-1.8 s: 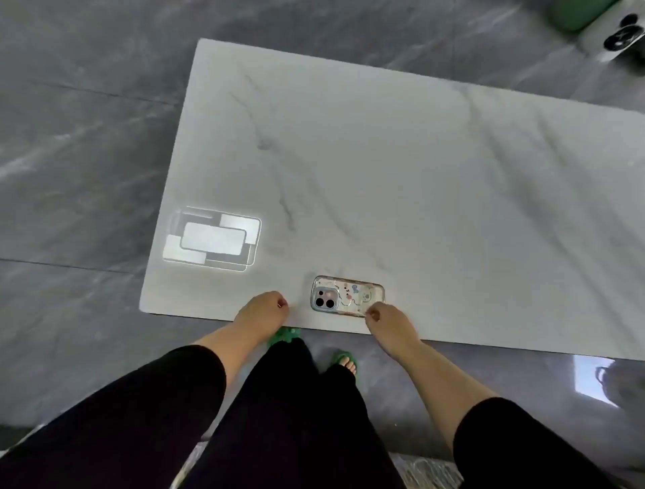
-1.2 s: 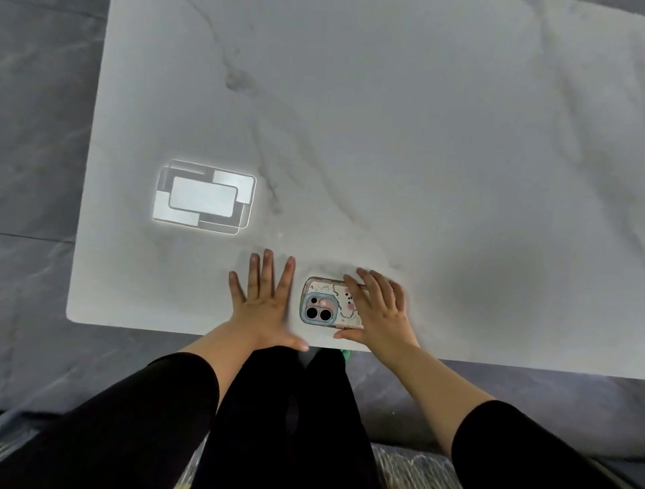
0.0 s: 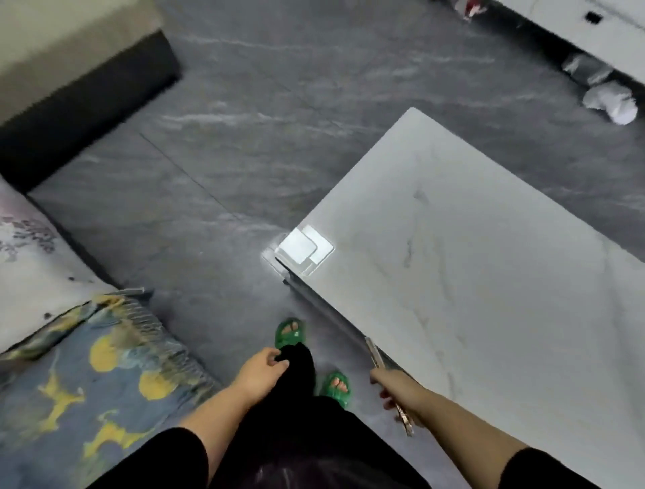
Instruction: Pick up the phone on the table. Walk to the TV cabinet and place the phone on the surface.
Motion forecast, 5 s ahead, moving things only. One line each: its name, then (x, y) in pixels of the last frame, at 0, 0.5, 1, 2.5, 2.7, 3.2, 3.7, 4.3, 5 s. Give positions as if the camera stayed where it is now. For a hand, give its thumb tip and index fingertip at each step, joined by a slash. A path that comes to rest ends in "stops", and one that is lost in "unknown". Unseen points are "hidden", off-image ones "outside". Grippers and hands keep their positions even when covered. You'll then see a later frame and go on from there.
phone in cartoon case: (389, 386) (221, 263) (251, 193) (440, 24) outside (575, 1) outside outside outside
left hand: (288, 367)/(280, 359) (100, 330)/(104, 335) (114, 161)/(118, 164) outside outside outside outside outside outside
right hand: (371, 378)/(376, 387) (203, 267)/(215, 271) (238, 189)/(244, 201) (438, 16)/(433, 24) outside outside/(567, 2) outside outside outside

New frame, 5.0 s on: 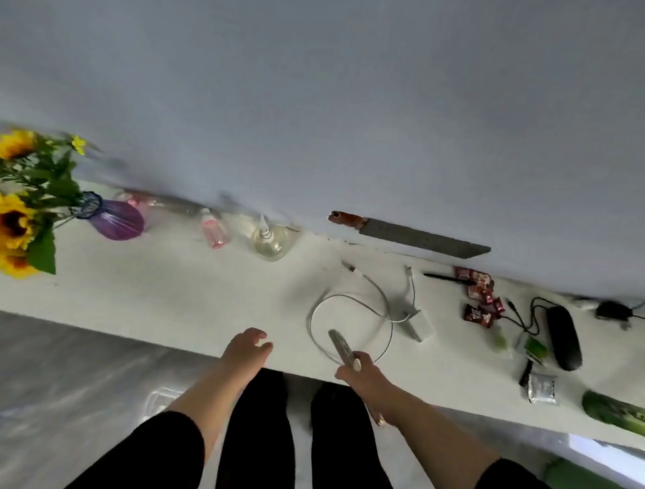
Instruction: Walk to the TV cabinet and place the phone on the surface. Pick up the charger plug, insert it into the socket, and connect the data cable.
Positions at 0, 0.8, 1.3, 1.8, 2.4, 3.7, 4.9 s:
phone in cartoon case: (356, 375) (284, 303) stops
white charger plug: (418, 325) (418, 325) (418, 325) (418, 325) (414, 324) (378, 252) (379, 242)
left hand: (270, 346)/(267, 336) (282, 338)/(251, 292) (276, 335)/(248, 294) (284, 340)/(248, 292) (330, 329)/(306, 285) (371, 331)/(339, 276) (369, 331)/(340, 276)
right hand: (336, 372)/(349, 356) (261, 309)/(298, 292) (263, 301)/(301, 287) (273, 317)/(289, 290) (406, 333)/(417, 315) (376, 248)/(370, 258) (376, 242)/(370, 248)

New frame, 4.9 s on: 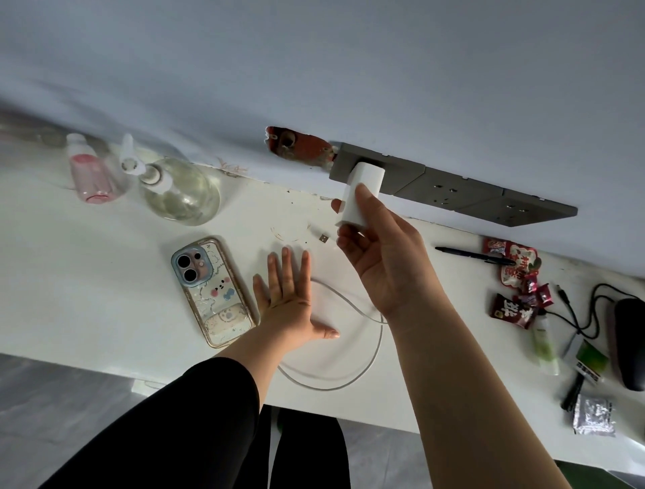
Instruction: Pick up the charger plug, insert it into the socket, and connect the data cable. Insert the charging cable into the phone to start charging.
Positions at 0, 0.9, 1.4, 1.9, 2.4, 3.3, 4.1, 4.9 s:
white charging cable: (340, 333) (340, 333) (350, 329) (341, 337) (333, 338) (328, 337) (355, 333) (340, 354)
left hand: (345, 337)/(302, 250) (344, 338)/(302, 250) (344, 338)/(304, 251) (344, 337)/(304, 251) (336, 326)/(302, 249) (331, 321)/(302, 252) (345, 338)/(304, 250) (314, 331)/(306, 254)
right hand: (355, 191)/(342, 204) (387, 237)/(368, 253) (348, 245)/(354, 248) (358, 262)/(338, 261) (336, 252)/(330, 267) (341, 242)/(329, 257) (414, 320)/(417, 314) (405, 350)/(388, 340)

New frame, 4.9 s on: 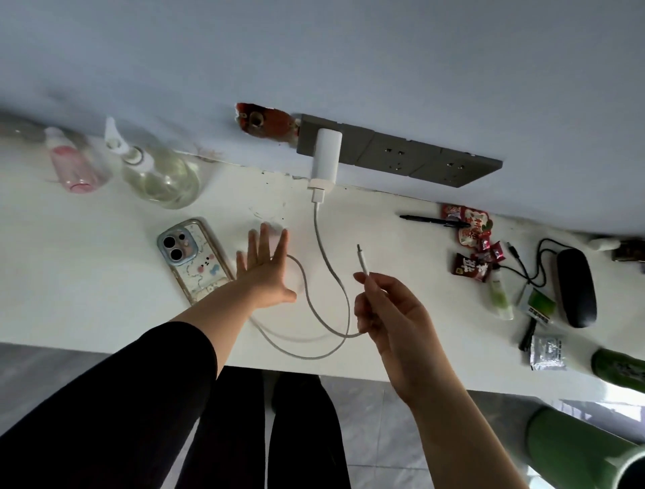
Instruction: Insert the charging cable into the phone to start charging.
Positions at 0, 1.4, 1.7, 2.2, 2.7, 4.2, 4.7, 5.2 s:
phone in cartoon case: (198, 265) (85, 274) outside outside outside (100, 348) (73, 370) (150, 303)
white charging cable: (317, 302) (262, 315) (221, 306) (214, 312) (211, 293) (269, 329) (298, 339) (274, 361)
left hand: (296, 297)/(284, 229) (141, 342)/(128, 212) outside outside/(12, 237) (8, 433)/(23, 239) (146, 439)/(153, 276) (103, 399)/(172, 314) (64, 259)/(109, 264)
right hand: (368, 283)/(354, 278) (207, 267)/(219, 268) unknown

